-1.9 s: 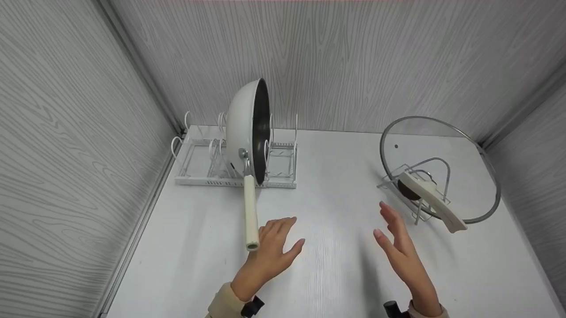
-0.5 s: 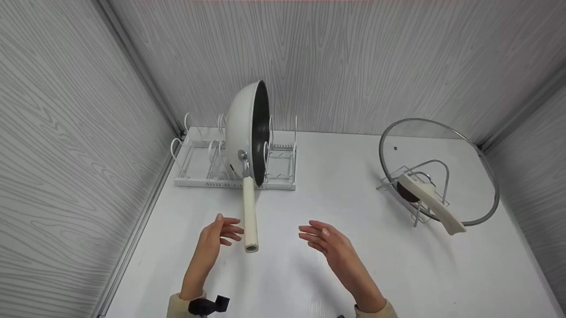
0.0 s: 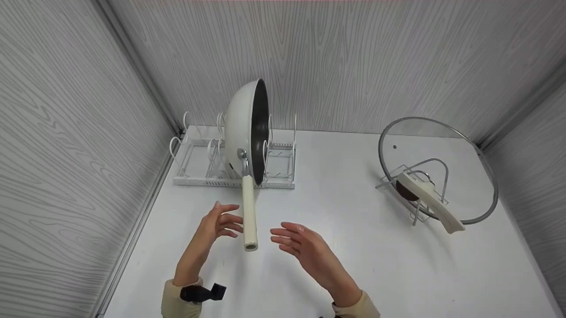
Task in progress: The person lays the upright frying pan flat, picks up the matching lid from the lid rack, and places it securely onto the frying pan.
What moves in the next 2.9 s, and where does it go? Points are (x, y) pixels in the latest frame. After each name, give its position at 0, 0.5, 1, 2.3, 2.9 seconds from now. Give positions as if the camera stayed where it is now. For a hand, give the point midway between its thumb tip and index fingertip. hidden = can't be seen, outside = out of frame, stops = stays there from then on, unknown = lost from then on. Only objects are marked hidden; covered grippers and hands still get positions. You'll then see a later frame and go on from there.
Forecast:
left hand: (227, 201) (227, 188) (241, 179) (256, 178) (257, 179)
right hand: (286, 222) (256, 220) (239, 213) (234, 222) (236, 228)

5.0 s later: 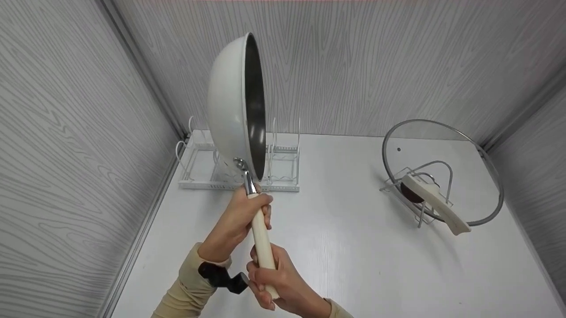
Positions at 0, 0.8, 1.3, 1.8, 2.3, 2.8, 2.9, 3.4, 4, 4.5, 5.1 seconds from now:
white frying pan with dark interior and cream handle: (239, 111) (252, 101) (267, 99) (274, 98) (284, 99) (291, 106) (292, 108) (298, 112) (302, 116) (303, 119) (302, 124)
left hand: (264, 194) (277, 197) (288, 198) (296, 199) (301, 201) (307, 203) (309, 205) (312, 205) (317, 204) (318, 199) (312, 205)
right hand: (247, 264) (258, 271) (269, 275) (275, 281) (277, 281) (280, 281) (281, 283) (283, 281) (291, 278) (289, 274) (285, 272)

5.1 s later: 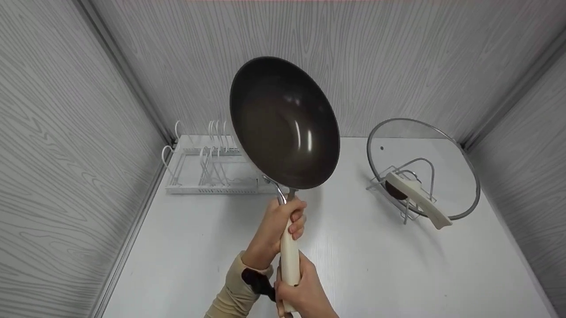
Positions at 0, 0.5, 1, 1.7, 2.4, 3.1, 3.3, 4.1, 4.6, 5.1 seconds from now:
white frying pan with dark interior and cream handle: (285, 125) (285, 128) (288, 133) (288, 136) (285, 136) (283, 137) (284, 136) (283, 135) (271, 136) (273, 132)
left hand: (297, 203) (295, 203) (296, 203) (296, 203) (295, 200) (292, 192) (293, 188) (294, 192) (286, 192) (284, 190)
right hand: (272, 271) (272, 266) (273, 264) (272, 263) (273, 259) (273, 255) (272, 252) (275, 260) (271, 258) (293, 245)

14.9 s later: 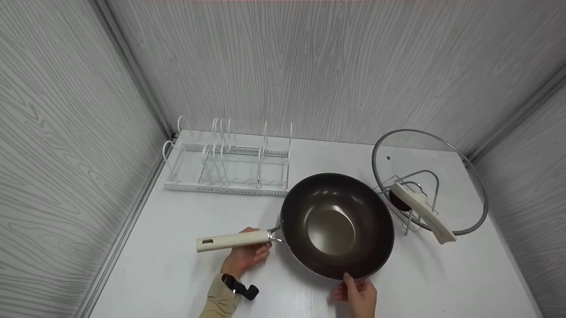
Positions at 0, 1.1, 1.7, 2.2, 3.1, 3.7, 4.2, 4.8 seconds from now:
left hand: (258, 232) (275, 254) (301, 270) (325, 249) (358, 196) (375, 188) (385, 187) (383, 185)
right hand: (343, 273) (353, 282) (386, 262) (407, 244) (431, 209) (420, 202) (418, 203) (412, 214)

